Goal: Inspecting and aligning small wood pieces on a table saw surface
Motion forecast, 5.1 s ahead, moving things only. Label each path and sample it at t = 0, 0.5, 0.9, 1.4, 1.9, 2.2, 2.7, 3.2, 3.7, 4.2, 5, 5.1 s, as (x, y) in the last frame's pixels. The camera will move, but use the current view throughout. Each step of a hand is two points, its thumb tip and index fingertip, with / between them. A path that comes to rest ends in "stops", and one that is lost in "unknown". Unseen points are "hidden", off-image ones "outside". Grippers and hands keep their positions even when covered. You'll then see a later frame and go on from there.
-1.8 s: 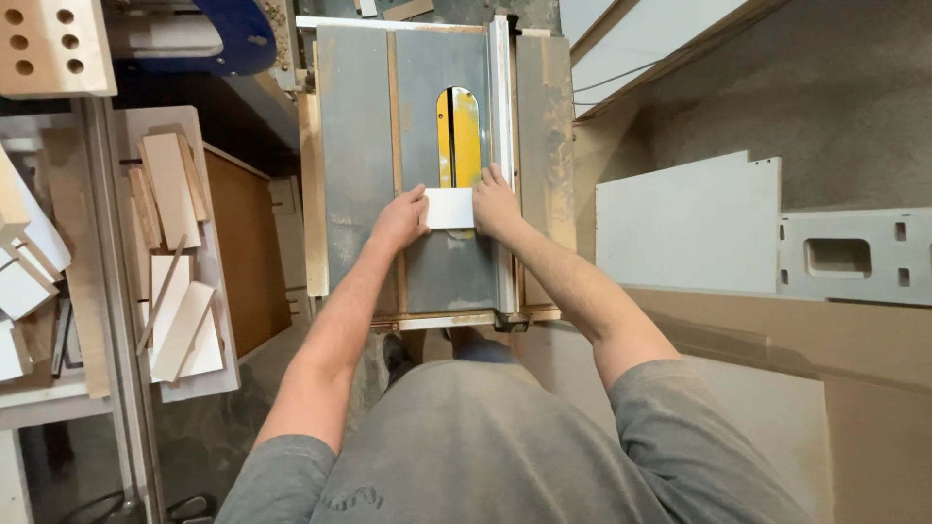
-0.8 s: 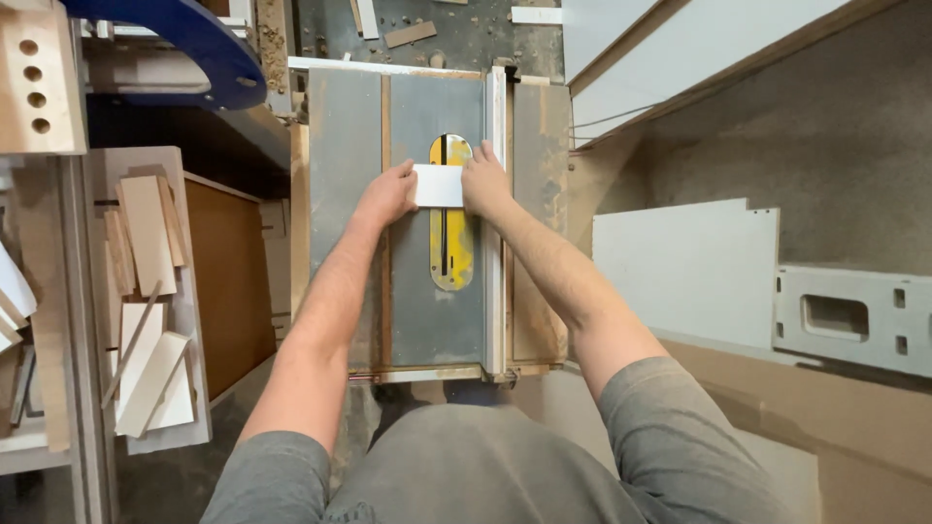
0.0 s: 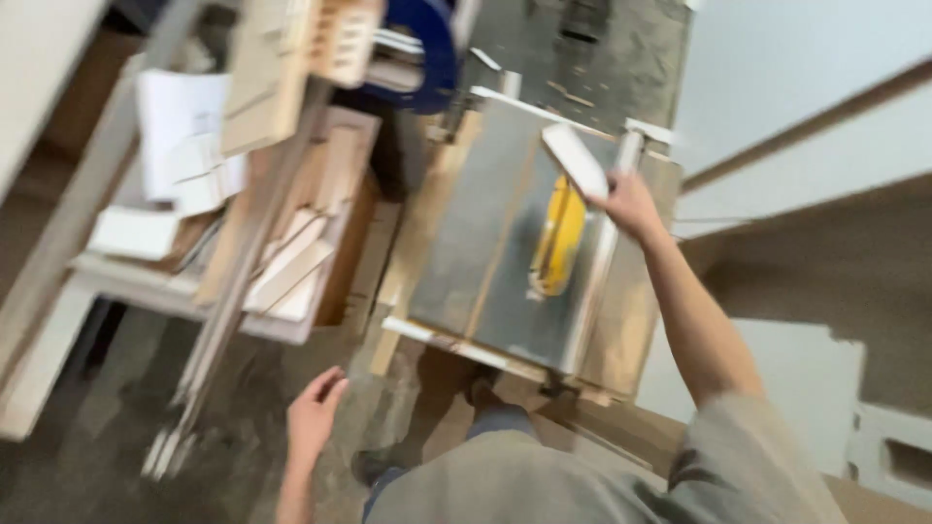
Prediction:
small white wood panel: (575, 162) (195, 481) (186, 203) (190, 180) stops
small white wood panel: (134, 231) (134, 231) (134, 231) (134, 231) (162, 268) (270, 412) (411, 419) (515, 312) (526, 301) (529, 282) (543, 248) (545, 245)
left hand: (343, 384)/(340, 372) (197, 479)/(192, 464) (62, 481)/(76, 459) (19, 467)/(47, 454) (48, 477)/(69, 460) (168, 466)/(183, 438) (367, 404)/(380, 382) (498, 315)/(492, 286) (506, 316)/(509, 273) (504, 298)/(513, 254) (521, 264)/(528, 221) (522, 260)/(529, 217)
right hand: (584, 199)/(604, 198) (229, 506)/(228, 492) (205, 221)/(223, 220) (132, 246)/(135, 215) (154, 271)/(158, 292) (301, 437)/(246, 444) (421, 501)/(420, 440) (538, 342)/(549, 304) (548, 326)/(558, 291) (553, 301)/(559, 270) (571, 262)/(573, 240) (574, 255)/(576, 236)

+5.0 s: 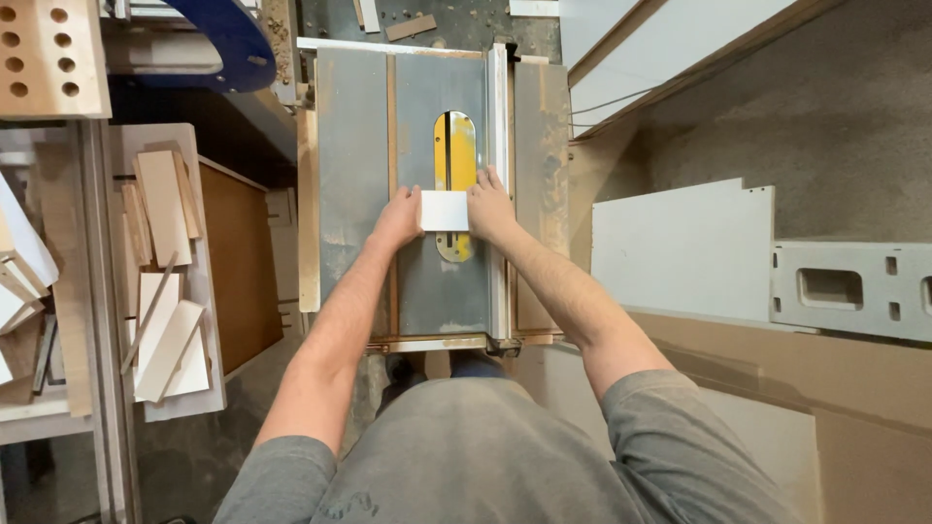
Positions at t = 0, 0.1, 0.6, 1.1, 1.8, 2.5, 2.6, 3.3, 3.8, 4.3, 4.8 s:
small white wood panel: (444, 211) (445, 206) (443, 175) (437, 116) (439, 329) (429, 311) (415, 316) (443, 283) (442, 273) (440, 236) (440, 207)
left hand: (426, 238)/(417, 188) (425, 233)/(416, 183) (422, 203)/(413, 154) (392, 172)/(376, 147) (411, 329)/(401, 310) (404, 296)/(395, 284) (389, 310)/(382, 298) (424, 276)/(415, 267) (422, 295)/(415, 249) (418, 259)/(412, 213) (418, 232)/(412, 187)
right hand: (475, 221)/(471, 195) (475, 214)/(472, 190) (471, 181)/(469, 160) (469, 136)/(467, 96) (451, 360)/(462, 351) (458, 321)/(475, 273) (463, 317)/(483, 278) (474, 299)/(471, 266) (469, 271)/(469, 255) (469, 234)/(468, 221) (471, 212)/(469, 195)

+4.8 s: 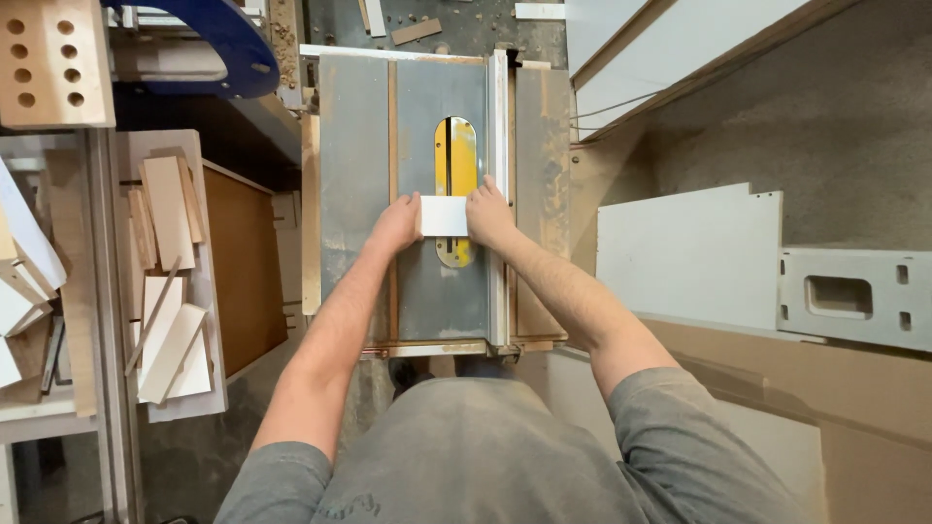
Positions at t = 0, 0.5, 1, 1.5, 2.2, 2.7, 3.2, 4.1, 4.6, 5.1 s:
small white wood panel: (444, 215) (444, 187) (440, 138) (443, 66) outside outside outside outside stops
small white wood panel: (6, 360) (6, 360) (6, 360) (6, 360) (6, 360) (6, 360) (6, 360) (3, 500) outside (391, 499)
left hand: (423, 240)/(416, 194) (421, 214)/(416, 169) (416, 170)/(405, 127) (306, 360)/(275, 345) outside outside outside outside outside outside/(354, 509)
right hand: (475, 221)/(473, 204) (471, 187)/(471, 174) (470, 141)/(472, 129) (470, 107)/(487, 66) outside outside/(63, 520) (14, 301)/(53, 294) outside outside outside/(434, 520)

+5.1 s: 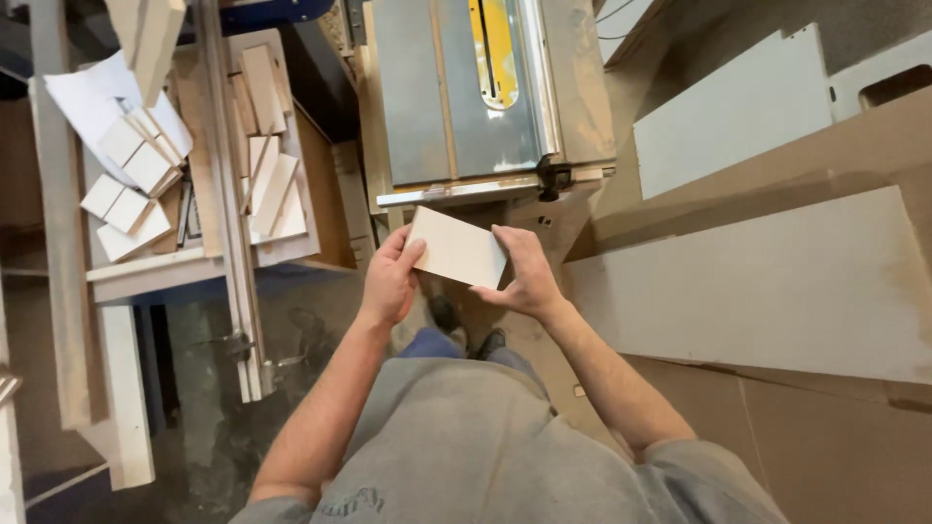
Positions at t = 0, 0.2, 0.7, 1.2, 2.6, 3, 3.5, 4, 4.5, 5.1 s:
small white wood panel: (456, 247) (458, 221) (483, 160) (485, 140) (481, 93) (478, 77) (475, 58) (472, 42) outside (485, 56)
left hand: (421, 241)/(424, 224) (420, 214)/(422, 197) (466, 184)/(457, 157) (476, 159)/(464, 141) (468, 116)/(454, 79) (465, 100)/(451, 63) (462, 81)/(449, 45) (458, 59)/(446, 23) (439, 29)/(425, 2) (494, 98)/(479, 73)
right hand: (473, 291)/(494, 223) (482, 261)/(498, 196) (515, 179)/(509, 141) (515, 140)/(508, 116) (508, 97)/(504, 69) (504, 76)/(501, 52) (500, 57)/(499, 36) (499, 53)/(496, 22) (492, 4)/outside (466, 69)/(480, 84)

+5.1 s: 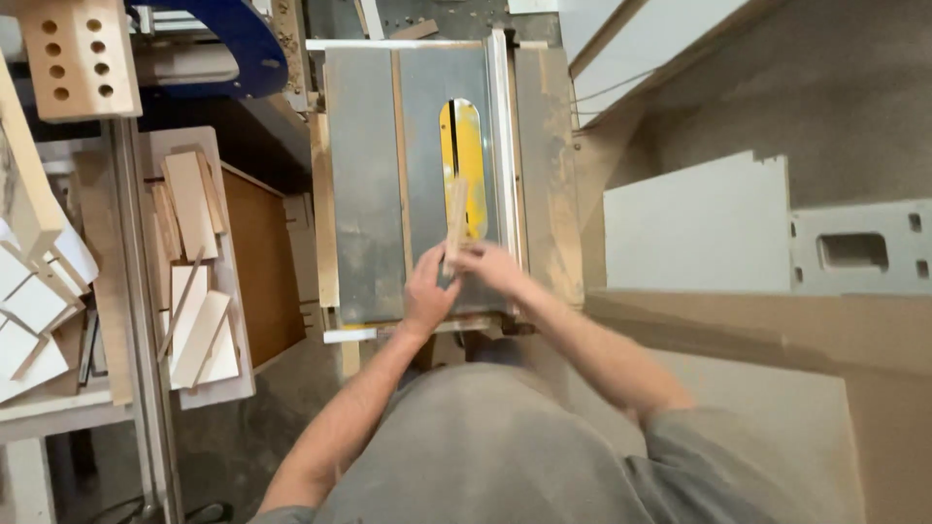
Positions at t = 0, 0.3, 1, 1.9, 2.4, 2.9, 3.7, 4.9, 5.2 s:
small white wood panel: (456, 226) (448, 289) (453, 271) (446, 195) (444, 168) (437, 130) (402, 201) (19, 280) (14, 301)
left hand: (463, 269)/(448, 246) (426, 289)/(416, 276) (439, 296)/(426, 254) (431, 219)/(417, 180) (429, 193)/(415, 154) (422, 158)/(408, 124) (267, 462)/(261, 452) outside outside
right hand: (432, 265)/(449, 257) (473, 319)/(478, 285) (479, 272)/(481, 252) (473, 187)/(473, 177) (471, 157)/(471, 150) (464, 116)/(467, 113) (456, 219)/(411, 214) (39, 294)/(66, 276) (7, 307)/(46, 287)

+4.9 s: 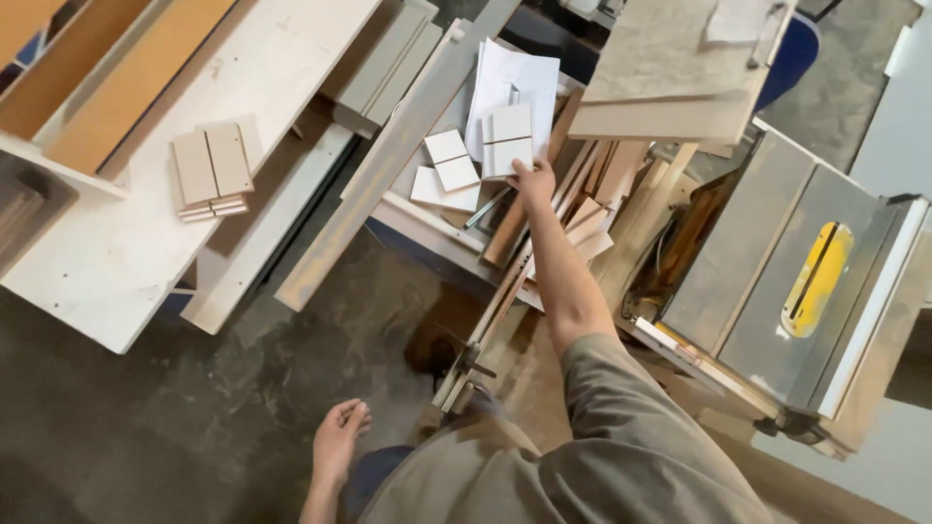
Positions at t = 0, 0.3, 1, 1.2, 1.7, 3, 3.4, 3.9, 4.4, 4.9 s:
small white wood panel: (507, 141) (488, 155) stops
small white wood panel: (441, 192) (441, 192) (440, 181) (444, 182) (442, 188) (695, 478) (756, 441) (785, 401) (747, 332) (764, 328)
left hand: (362, 404)/(360, 403) (345, 375)/(347, 376) (303, 365)/(310, 366) (306, 368)/(311, 369) (312, 364)/(317, 363) (723, 505)/outside (769, 451)/(770, 450) (768, 376)/(776, 379) (735, 344)/(730, 323) (754, 344)/(762, 299)
right hand: (515, 158)/(525, 158) (510, 154)/(538, 158) (437, 191)/(437, 178) (427, 197)/(420, 154) (422, 191)/(421, 155) (752, 517)/(746, 489) (798, 476)/(767, 443) (812, 455)/(826, 409) (783, 367)/(808, 339) (808, 348)/(818, 335)

